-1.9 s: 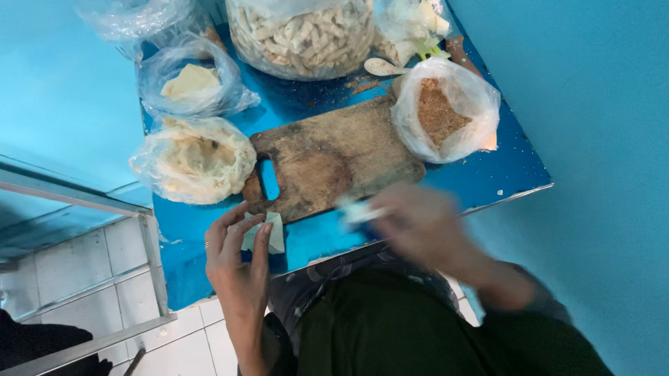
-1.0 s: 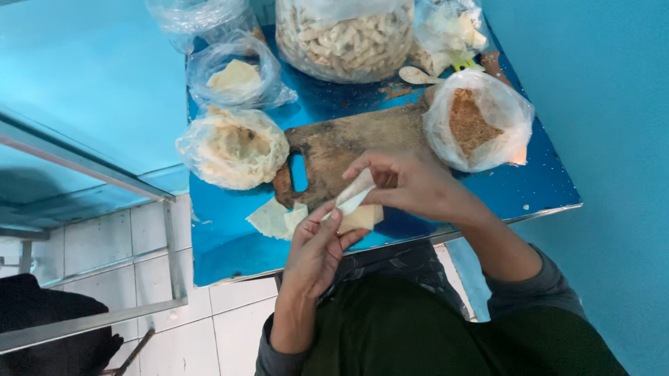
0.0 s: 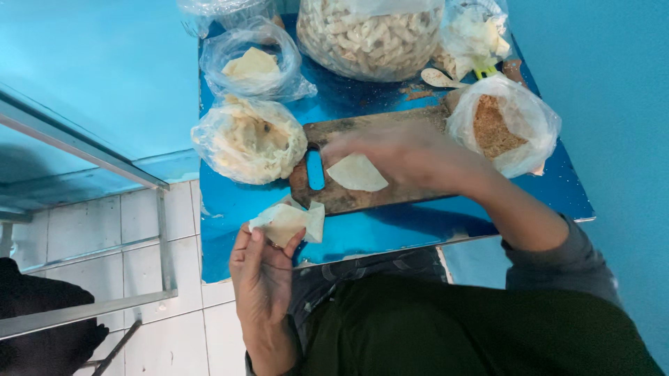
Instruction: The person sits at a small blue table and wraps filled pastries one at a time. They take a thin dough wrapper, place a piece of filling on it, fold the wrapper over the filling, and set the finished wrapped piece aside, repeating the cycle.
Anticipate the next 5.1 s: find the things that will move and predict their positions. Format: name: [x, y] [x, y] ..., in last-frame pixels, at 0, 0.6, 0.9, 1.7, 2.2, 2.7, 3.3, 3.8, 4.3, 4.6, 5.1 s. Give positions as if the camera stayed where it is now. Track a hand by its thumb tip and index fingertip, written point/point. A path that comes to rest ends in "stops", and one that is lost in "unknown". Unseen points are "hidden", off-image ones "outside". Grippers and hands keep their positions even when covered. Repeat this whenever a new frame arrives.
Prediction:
thin triangular dough wrapper: [280, 222] [345, 212] [404, 214] [414, 198] [368, 182] [360, 173] [365, 198] [366, 244] [355, 251] [368, 180] [363, 176]
left hand: [258, 228]/[265, 217] [334, 220]/[336, 210] [340, 217]/[329, 193] [367, 184]/[346, 147] [324, 187]/[329, 151] [352, 201]/[351, 192] [346, 203]/[336, 153] [319, 233]/[277, 199] [308, 230]/[278, 212] [346, 181]/[342, 152] [341, 181]/[340, 159]
right hand: [368, 181]/[334, 156] [367, 232]/[372, 188] [410, 212]/[413, 176] [412, 191]/[418, 145] [373, 173]/[376, 127] [369, 181]/[367, 129] [380, 184]/[378, 112] [381, 214]/[402, 166] [367, 213]/[388, 200] [380, 169]/[387, 127] [370, 172]/[378, 139]

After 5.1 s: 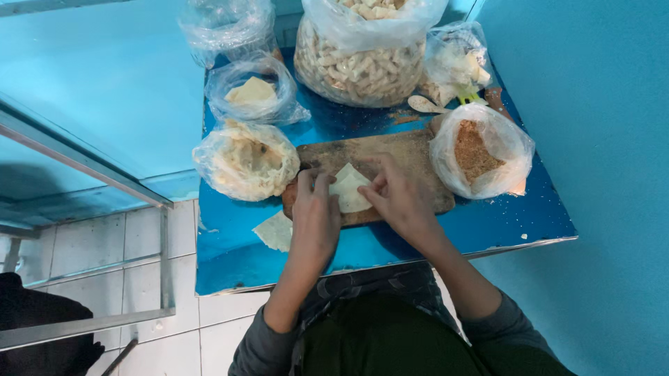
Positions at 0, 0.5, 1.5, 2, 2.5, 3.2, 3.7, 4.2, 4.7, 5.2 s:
left hand: [334, 200]/[332, 179] [357, 219]/[352, 196] [358, 222]/[353, 196] [352, 224]/[349, 195] [344, 218]/[345, 187] [301, 205]/[294, 200] [326, 203]/[318, 204] [330, 205]/[321, 201] [326, 204]/[322, 202] [325, 201]/[318, 199]
right hand: [361, 191]/[369, 160] [369, 157]/[339, 133] [394, 169]/[360, 166] [372, 199]/[354, 168] [478, 138]/[479, 98] [458, 156]/[468, 122] [415, 163]/[428, 137] [361, 214]/[352, 194] [368, 194]/[368, 173] [471, 173]/[479, 138]

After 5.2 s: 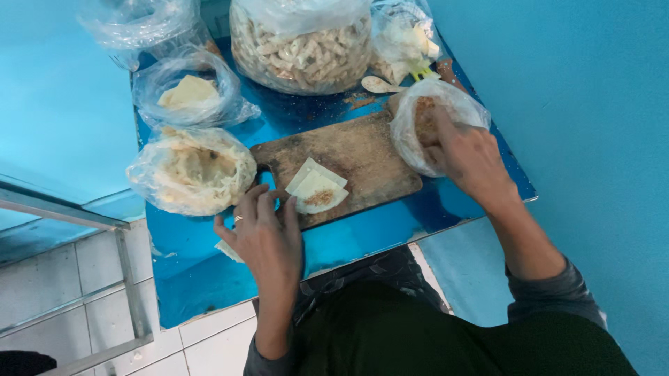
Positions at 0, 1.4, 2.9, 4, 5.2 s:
left hand: [291, 200]/[284, 200] [295, 202]/[289, 196] [297, 202]/[294, 204] [304, 216]/[304, 206] [303, 193]/[304, 187]
right hand: [433, 149]/[437, 113] [348, 194]/[350, 164] [336, 196]/[340, 163] [329, 204]/[318, 175] [322, 188]/[319, 173]

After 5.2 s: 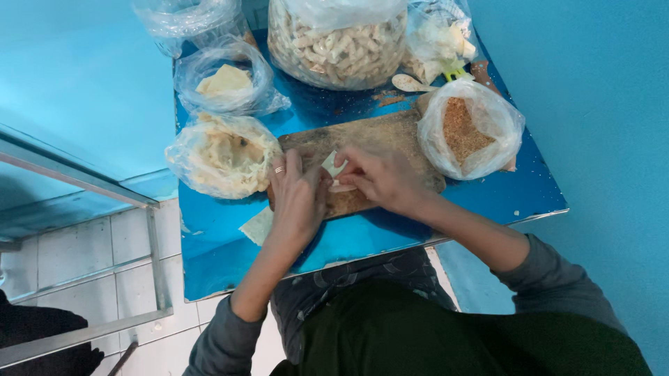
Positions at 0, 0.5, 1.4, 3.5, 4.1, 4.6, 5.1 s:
thin triangular dough wrapper: [339, 183] [338, 182] [340, 169] hidden hidden hidden hidden
left hand: [325, 185]/[326, 180] [328, 182]/[327, 175] [330, 179]/[330, 169] [317, 183]/[292, 171] [308, 187]/[302, 181] [318, 182]/[310, 171] [316, 178]/[312, 165]

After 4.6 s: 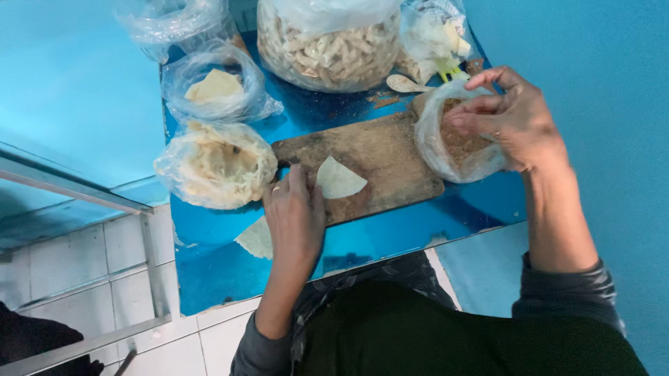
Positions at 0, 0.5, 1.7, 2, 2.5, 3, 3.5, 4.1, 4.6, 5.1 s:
thin triangular dough wrapper: [339, 180] [339, 180] [341, 177] [337, 176] [336, 176] [335, 169] [332, 168] [335, 168] [333, 168] [329, 161]
left hand: [314, 187]/[306, 176] [312, 183]/[307, 170] [321, 186]/[326, 160] [323, 189]/[329, 162] [323, 199]/[322, 190] [327, 178]/[322, 159] [324, 185]/[322, 175] [326, 170]/[324, 159] [324, 170]/[324, 160] [290, 163]/[301, 129]
right hand: [458, 118]/[466, 88] [338, 192]/[332, 173] [362, 183]/[364, 151] [355, 180]/[358, 153] [354, 188]/[344, 174] [340, 172]/[340, 156] [343, 180]/[346, 164] [339, 169]/[342, 155] [338, 169]/[340, 159] [336, 152]/[330, 140]

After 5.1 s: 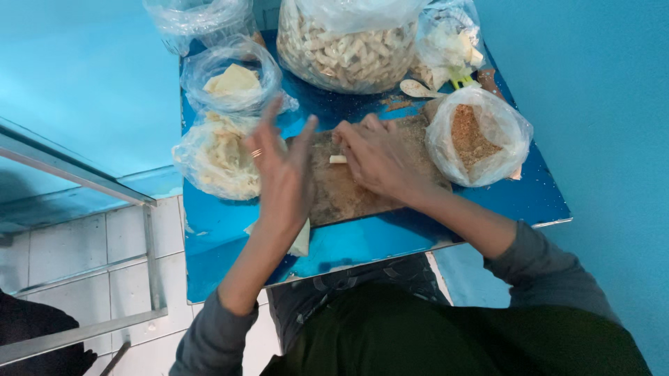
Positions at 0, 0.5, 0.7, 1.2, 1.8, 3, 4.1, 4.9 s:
thin triangular dough wrapper: [339, 160] [341, 150] [334, 161] [333, 176] hidden hidden hidden hidden
flat pale dough wrapper: [252, 228] hidden hidden hidden [271, 229] [274, 238] [253, 233] [253, 233]
folded pale dough wrapper: [301, 240] [301, 240] [301, 240] [296, 238] [290, 235] [381, 146] [368, 216] [364, 206]
left hand: [301, 159]/[315, 126] [273, 209]/[266, 185] [298, 207]/[292, 183] [315, 209]/[303, 191] [265, 237]/[257, 234] [263, 241]/[256, 223] [341, 220]/[333, 189] [344, 227]/[336, 195]
right hand: [346, 152]/[341, 140] [342, 156]/[336, 128] [341, 166]/[335, 134] [351, 175]/[338, 138] [312, 209]/[284, 203] [394, 156]/[398, 150] [371, 214]/[354, 191] [371, 217]/[340, 179]

